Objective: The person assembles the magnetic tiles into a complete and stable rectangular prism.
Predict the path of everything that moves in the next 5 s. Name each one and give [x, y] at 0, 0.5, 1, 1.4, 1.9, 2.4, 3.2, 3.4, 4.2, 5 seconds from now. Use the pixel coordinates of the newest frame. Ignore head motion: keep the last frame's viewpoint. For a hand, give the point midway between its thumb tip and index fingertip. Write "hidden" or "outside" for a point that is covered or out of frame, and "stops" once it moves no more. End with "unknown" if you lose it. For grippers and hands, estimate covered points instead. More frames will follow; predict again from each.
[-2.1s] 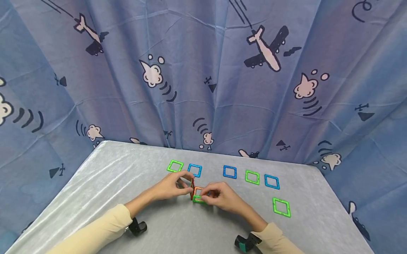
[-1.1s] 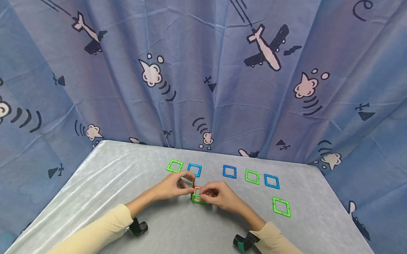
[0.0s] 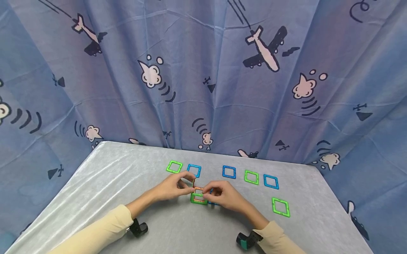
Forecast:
green square magnetic tile: [280, 207] [280, 207] [280, 207] [280, 207] [280, 207] [280, 207] [281, 207] [281, 207] [280, 206] [270, 201]
right hand: [210, 195] [231, 193] [252, 195] [265, 200] [279, 202] [288, 202] [290, 207] [289, 208] [289, 212] [282, 202]

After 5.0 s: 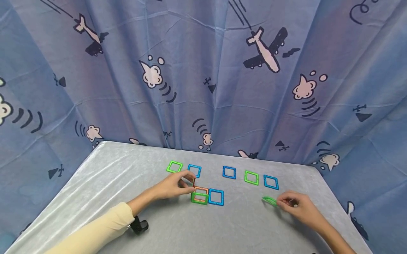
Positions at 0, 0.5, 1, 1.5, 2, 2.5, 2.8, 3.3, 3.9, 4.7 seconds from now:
green square magnetic tile: [270, 201] [259, 201] [247, 201] [235, 201] [232, 202] [226, 202] [222, 202] [217, 201] stops
right hand: [282, 202] [271, 198] [259, 198] [247, 196] [242, 197] [236, 197] [232, 198] [227, 199] [225, 198] [229, 194]

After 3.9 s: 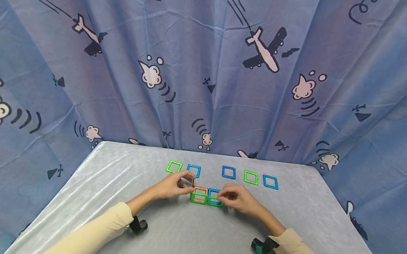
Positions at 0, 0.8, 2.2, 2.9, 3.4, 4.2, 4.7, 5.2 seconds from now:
green square magnetic tile: [199, 199] [199, 199] [198, 199] [197, 195] [199, 193] [201, 190] stops
green square magnetic tile: [216, 200] [216, 201] [214, 204] [207, 209] [202, 208] [198, 207] [198, 206] [197, 203]
left hand: [201, 184] [201, 183] [199, 187] [199, 184] [203, 185] [198, 193] [206, 204] [204, 203]
right hand: [224, 198] [229, 194] [227, 197] [229, 210] [227, 217] [228, 196] [223, 185] [224, 188]

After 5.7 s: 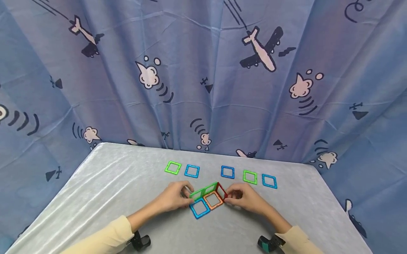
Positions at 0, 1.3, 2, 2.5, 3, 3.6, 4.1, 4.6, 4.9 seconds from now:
magnetic tile structure: [208, 200] [227, 199] [235, 199] stops
green square magnetic tile: [211, 189] [233, 190] [241, 191] stops
green square magnetic tile: [197, 195] [217, 189] [226, 189] stops
left hand: [201, 197] [219, 188] [226, 188] [205, 187] [183, 186] [178, 175] [178, 168] [179, 172] [178, 173]
right hand: [231, 199] [250, 206] [258, 208] stops

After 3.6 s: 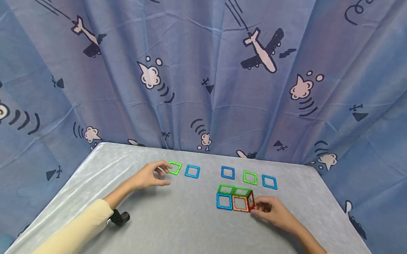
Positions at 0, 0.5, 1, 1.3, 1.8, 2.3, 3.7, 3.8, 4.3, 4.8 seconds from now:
green square magnetic tile: [174, 168] [174, 168] [173, 168] [173, 168] [172, 169] [170, 170] [178, 180] [180, 182] [187, 191] [197, 199]
left hand: [178, 175] [179, 168] [179, 172] [179, 173] [178, 173] [177, 173] [184, 176] [186, 178] [195, 187] [204, 195]

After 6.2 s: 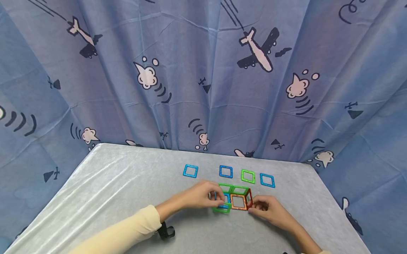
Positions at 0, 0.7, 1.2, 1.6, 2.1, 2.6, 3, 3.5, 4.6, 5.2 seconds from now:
magnetic tile structure: [234, 198] [238, 198] [240, 198] [242, 198] [244, 198] [244, 198] [244, 198] [240, 198] stops
green square magnetic tile: [222, 208] [231, 211] [236, 210] [239, 210] [241, 209] stops
left hand: [230, 203] [240, 205] [244, 205] [248, 205] [250, 205] [249, 204] [250, 203] [242, 204] stops

